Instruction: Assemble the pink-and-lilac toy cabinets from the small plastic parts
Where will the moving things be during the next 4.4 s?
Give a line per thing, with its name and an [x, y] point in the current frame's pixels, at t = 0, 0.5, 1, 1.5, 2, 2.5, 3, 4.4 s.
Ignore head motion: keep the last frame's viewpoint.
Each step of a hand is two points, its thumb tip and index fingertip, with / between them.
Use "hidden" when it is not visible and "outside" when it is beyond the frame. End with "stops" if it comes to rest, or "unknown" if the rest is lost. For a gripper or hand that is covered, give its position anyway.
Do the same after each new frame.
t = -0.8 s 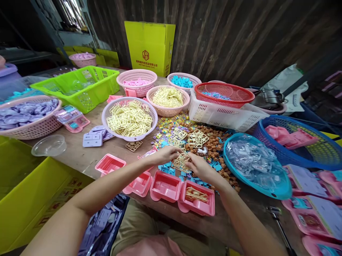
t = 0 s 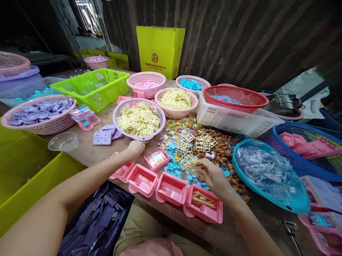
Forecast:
stack of cream plastic part frames: [192, 164] [183, 164] [197, 169] [205, 171] [197, 180] [206, 170] [199, 168] [211, 160]
small clear sticker packet: hidden [156, 163] [160, 157] [157, 157] [192, 171] hidden hidden hidden
left hand: [144, 149]/[142, 149] [176, 156]/[172, 162] [156, 160]/[156, 157] [159, 152]/[156, 154] [196, 170]/[196, 174] [197, 162]/[203, 165] [198, 161]/[200, 161] [175, 140]/[178, 138]
right hand: [199, 167]/[200, 172] [189, 166]/[185, 170] [203, 171]/[202, 175] [210, 173]/[207, 169] [203, 179]/[196, 177] [212, 172]/[209, 170] [205, 171]/[203, 172] [209, 159]/[210, 154]

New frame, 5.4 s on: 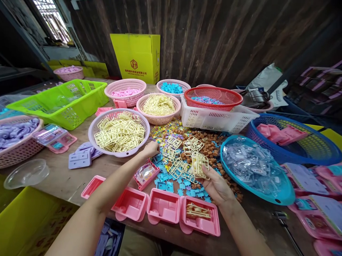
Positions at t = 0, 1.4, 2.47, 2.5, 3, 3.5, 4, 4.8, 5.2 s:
stack of cream plastic part frames: [200, 165] [201, 169] [228, 178] [229, 179] [216, 177] [211, 178] [208, 176] [174, 190] [162, 196]
left hand: [161, 152]/[160, 149] [161, 153]/[163, 154] [163, 162]/[164, 163] [161, 159]/[163, 160] [152, 157]/[153, 153] [152, 157]/[155, 152] [152, 154]/[155, 149] [161, 197]/[162, 189] [155, 212]/[161, 182]
right hand: [200, 166]/[198, 159] [204, 171]/[203, 160] [228, 178]/[227, 169] [230, 179]/[228, 170] [217, 177]/[215, 168] [211, 178]/[209, 167] [207, 179]/[206, 166] [169, 199]/[170, 192] [166, 200]/[162, 200]

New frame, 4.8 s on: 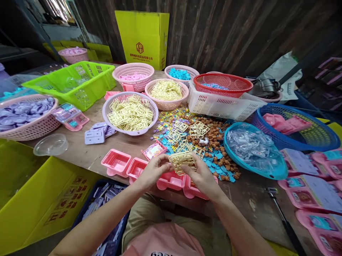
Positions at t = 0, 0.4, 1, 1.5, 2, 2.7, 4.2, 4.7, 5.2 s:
stack of cream plastic part frames: [182, 162] [169, 170] [172, 171] stops
stack of cream plastic part frames: [191, 149] [191, 149] [191, 149] [183, 147] [190, 152] [192, 148] [203, 152] [198, 152] [191, 155]
small bunch of cream plastic frames: hidden hidden hidden hidden hidden hidden [167, 86] [164, 105] [157, 117]
left hand: [173, 164]/[172, 159] [164, 180]/[170, 156] [170, 183]/[170, 155] [169, 143]/[171, 133] [166, 134]/[169, 127] [133, 120]/[136, 119] [170, 86]/[167, 87] [165, 104]/[160, 108] [161, 125]/[160, 127]
right hand: [180, 165]/[180, 161] [174, 171]/[171, 171] [188, 156]/[184, 148] [186, 149]/[179, 148] [194, 151]/[195, 154] [192, 148]/[191, 151] [206, 152]/[205, 148] [201, 151]/[200, 146] [192, 155]/[189, 155]

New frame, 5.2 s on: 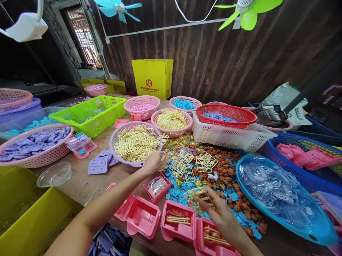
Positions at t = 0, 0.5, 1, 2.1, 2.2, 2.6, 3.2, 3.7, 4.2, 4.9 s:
stack of cream plastic part frames: [198, 198] [203, 198] [179, 182] [198, 193] [199, 193] [200, 195] [203, 203] [199, 202] [216, 204] [193, 194]
small bunch of cream plastic frames: [161, 148] [159, 163] stops
small clear sticker packet: [158, 186] [158, 186] [158, 186] [158, 186] [158, 186] [157, 186] [157, 177] [188, 183] hidden hidden
left hand: [165, 156]/[164, 158] [164, 140]/[161, 140] [184, 179]/[182, 183] [154, 186]/[154, 182] [154, 186]/[154, 184] [156, 183]/[153, 185] [155, 173]/[154, 176] [186, 183]/[187, 188] [181, 185]/[179, 185] [184, 192]/[180, 194]
right hand: [199, 199]/[196, 197] [203, 199]/[199, 196] [186, 186]/[176, 186] [200, 194]/[199, 189] [201, 195]/[199, 190] [203, 196]/[202, 192] [208, 204]/[207, 189] [206, 204]/[198, 204] [221, 207]/[218, 206] [196, 195]/[193, 188]

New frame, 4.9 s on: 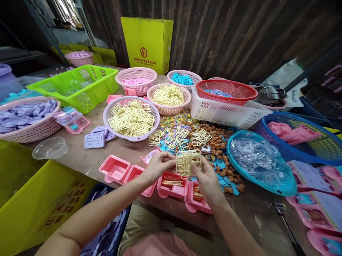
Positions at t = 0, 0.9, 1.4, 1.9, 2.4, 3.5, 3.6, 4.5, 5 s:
stack of cream plastic part frames: [188, 162] [138, 175] [143, 179] stops
stack of cream plastic part frames: hidden hidden hidden [182, 142] [192, 139] [200, 141] [202, 140] [206, 144] [195, 147]
single cream plastic part frame: [200, 137] [200, 137] [200, 137] [200, 137] [200, 137] [203, 136] [206, 138] [213, 144] [202, 137]
left hand: [180, 160]/[176, 162] [137, 180]/[133, 161] [138, 182]/[142, 166] [163, 151]/[165, 142] [172, 143]/[170, 143] [180, 129]/[180, 126] [177, 128]/[178, 126] [200, 136]/[196, 138] [165, 139]/[163, 135]
right hand: [191, 162]/[188, 157] [145, 174]/[138, 165] [145, 178]/[144, 164] [183, 148]/[188, 143] [185, 147]/[188, 146] [202, 141]/[203, 141] [206, 140]/[208, 141] [213, 142]/[213, 146] [199, 148]/[195, 142]

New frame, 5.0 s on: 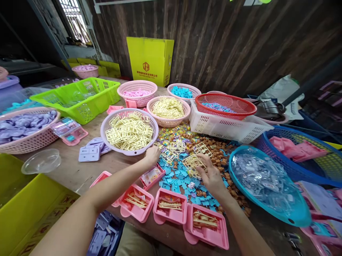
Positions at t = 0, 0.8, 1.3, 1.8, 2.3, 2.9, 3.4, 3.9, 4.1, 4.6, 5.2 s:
stack of cream plastic part frames: [193, 165] [196, 178] [207, 183] [193, 179] [138, 178] [136, 182] [179, 177] [189, 178] [190, 179] [166, 181] [111, 177]
small clear sticker packet: [152, 175] [152, 175] [152, 175] [152, 175] [152, 175] [152, 175] [152, 175] [152, 173] [152, 172] [148, 183] hidden
left hand: [163, 153]/[161, 149] [167, 161]/[167, 161] [169, 162]/[171, 164] [176, 166]/[171, 168] [122, 175]/[134, 169] [126, 186]/[132, 171] [150, 171]/[147, 167] [147, 172]/[148, 170] [149, 171]/[148, 171] [153, 176]/[146, 180] [102, 178]/[114, 168]
right hand: [197, 166]/[194, 158] [202, 180]/[198, 181] [214, 185]/[208, 181] [196, 178]/[191, 171] [136, 176]/[137, 170] [136, 181]/[137, 175] [179, 177]/[179, 170] [191, 180]/[188, 173] [192, 180]/[188, 173] [167, 179]/[165, 177] [115, 174]/[112, 173]

